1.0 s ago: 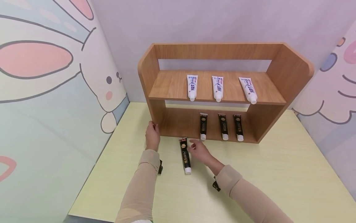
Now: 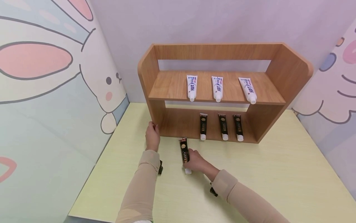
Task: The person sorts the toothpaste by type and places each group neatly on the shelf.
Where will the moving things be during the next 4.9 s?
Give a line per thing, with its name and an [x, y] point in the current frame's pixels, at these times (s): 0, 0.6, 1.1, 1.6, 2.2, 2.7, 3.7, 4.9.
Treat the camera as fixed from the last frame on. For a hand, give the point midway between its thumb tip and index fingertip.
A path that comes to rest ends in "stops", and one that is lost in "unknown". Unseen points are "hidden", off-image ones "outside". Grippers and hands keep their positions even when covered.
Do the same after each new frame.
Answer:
black toothpaste tube with white cap: [186, 155] [186, 156] [186, 156] [186, 152] [185, 145] [185, 136] [186, 127] [186, 126]
right hand: [186, 159] [186, 159] [187, 159] [186, 156] [186, 147] [184, 139] [187, 129] [187, 128]

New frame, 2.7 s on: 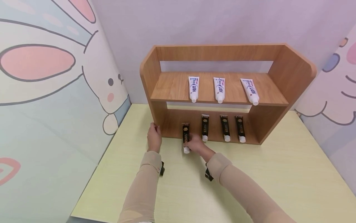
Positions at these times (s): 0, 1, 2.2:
black toothpaste tube with white cap: [186, 138] [188, 129] [188, 127]
right hand: [185, 140] [189, 130] [188, 129]

